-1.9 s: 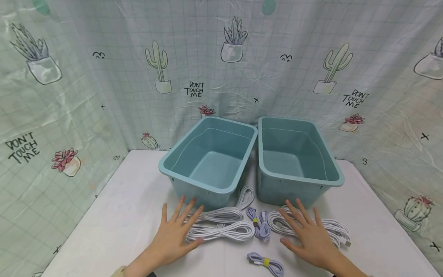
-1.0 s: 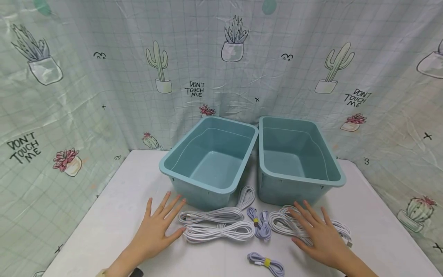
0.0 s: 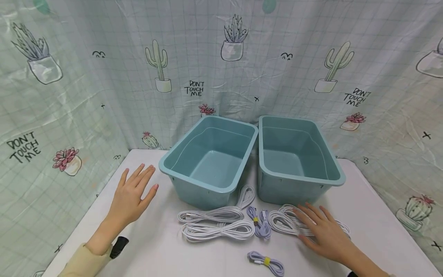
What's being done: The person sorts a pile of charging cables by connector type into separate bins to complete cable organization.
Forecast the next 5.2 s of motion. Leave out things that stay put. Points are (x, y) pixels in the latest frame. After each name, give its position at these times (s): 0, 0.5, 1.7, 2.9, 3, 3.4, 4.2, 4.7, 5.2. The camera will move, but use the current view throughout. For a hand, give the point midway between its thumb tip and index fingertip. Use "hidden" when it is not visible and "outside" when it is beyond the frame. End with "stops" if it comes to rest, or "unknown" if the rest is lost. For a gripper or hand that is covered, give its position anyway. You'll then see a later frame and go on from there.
coiled white cable: (305, 222) (305, 222) (306, 222) (315, 219) (317, 219) (315, 219) (304, 214) (305, 208) (310, 201)
left hand: (154, 177) (167, 168) (189, 168) unknown
right hand: (294, 223) (293, 225) (287, 228) (297, 220) (300, 219) (298, 217) (295, 213) (293, 205) (297, 200)

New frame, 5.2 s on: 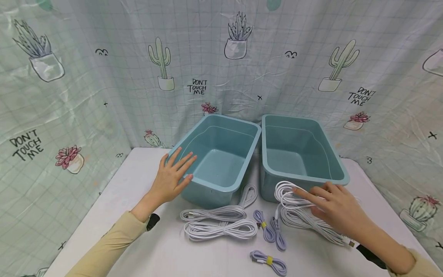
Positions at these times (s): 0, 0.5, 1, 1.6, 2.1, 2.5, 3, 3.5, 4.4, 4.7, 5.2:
coiled white cable: (314, 201) (319, 185) (322, 164) (311, 144) (307, 135) (309, 133) (309, 132) (305, 135) (278, 161) stops
right hand: (301, 200) (308, 185) (312, 164) (301, 145) (294, 138) (301, 138) (304, 138) (300, 143) (305, 143) (310, 147) (314, 154)

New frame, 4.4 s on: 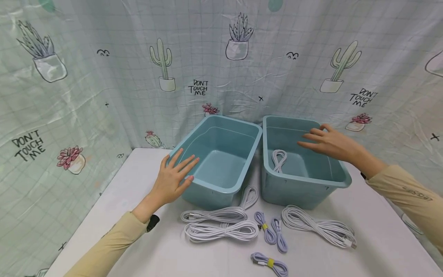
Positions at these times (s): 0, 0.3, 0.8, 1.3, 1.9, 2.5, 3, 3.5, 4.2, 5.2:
right hand: (306, 145) (312, 148) (315, 155) (318, 169) (321, 191) (322, 208) (326, 216) (325, 226) (321, 232) (323, 230)

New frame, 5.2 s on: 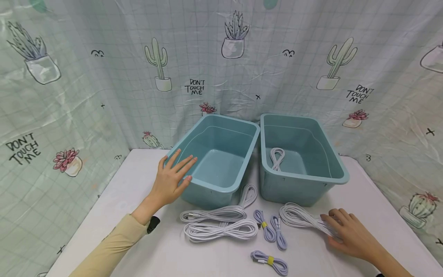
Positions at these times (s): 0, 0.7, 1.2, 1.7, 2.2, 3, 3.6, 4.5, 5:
coiled white cable: (316, 222) (314, 220) (315, 216) (319, 211) (323, 197) (317, 162) (310, 144) (307, 126) (307, 123)
right hand: (321, 227) (322, 224) (326, 221) (331, 216) (335, 203) (328, 169) (318, 148) (313, 126) (311, 123)

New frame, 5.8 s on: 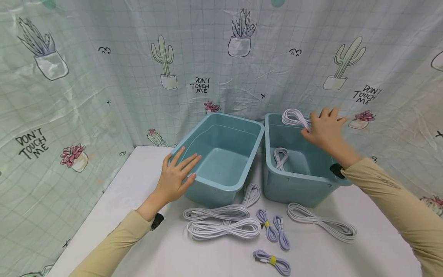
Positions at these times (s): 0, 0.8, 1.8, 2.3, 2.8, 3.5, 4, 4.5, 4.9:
coiled white cable: (309, 125) (298, 164) stops
right hand: (309, 126) (310, 124) (328, 153) (328, 170) (325, 186) (321, 208) (321, 216) (322, 224) (325, 227)

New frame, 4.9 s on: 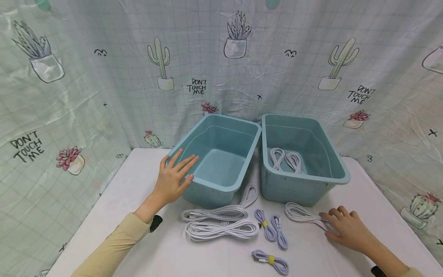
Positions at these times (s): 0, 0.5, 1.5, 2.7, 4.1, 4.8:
coiled white cable: (318, 220) (319, 219) (318, 218) (323, 216) (329, 202) (328, 196)
right hand: (322, 226) (324, 226) (326, 225) (328, 222) (344, 209) (344, 203)

